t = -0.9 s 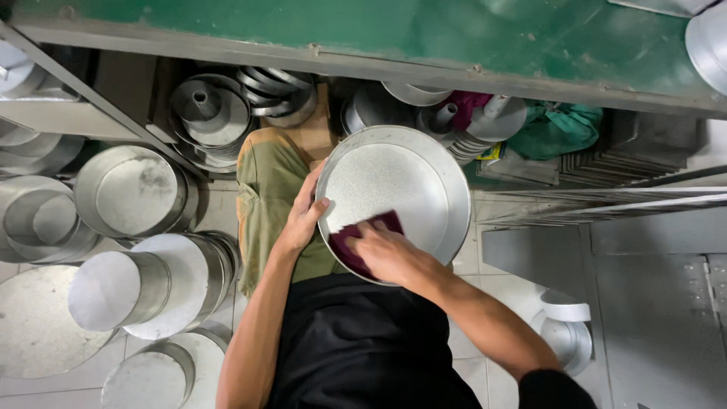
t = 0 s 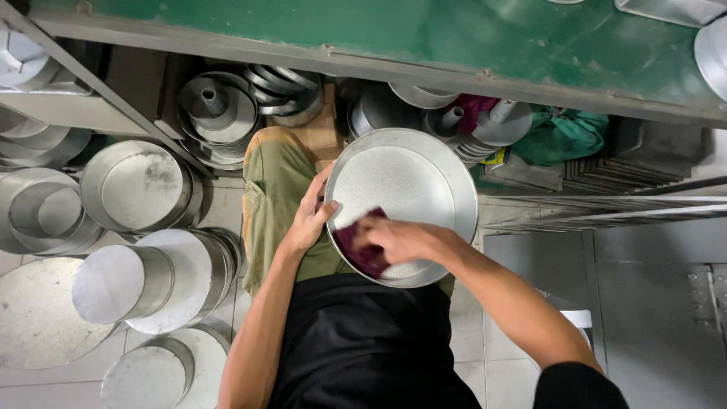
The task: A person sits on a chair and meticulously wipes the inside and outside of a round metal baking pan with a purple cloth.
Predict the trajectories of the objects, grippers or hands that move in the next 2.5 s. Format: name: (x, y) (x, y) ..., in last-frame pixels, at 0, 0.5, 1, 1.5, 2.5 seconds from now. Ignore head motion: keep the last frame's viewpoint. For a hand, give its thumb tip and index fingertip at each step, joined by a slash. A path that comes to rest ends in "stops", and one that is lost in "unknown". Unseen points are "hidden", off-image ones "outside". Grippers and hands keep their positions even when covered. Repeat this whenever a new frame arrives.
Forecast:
purple cloth: (362, 242) (389, 176) (393, 220) (364, 238) (401, 277)
right hand: (376, 256)/(359, 251) (394, 190)/(386, 176) (401, 236)/(407, 215) (363, 268)/(357, 250) (395, 308)/(398, 285)

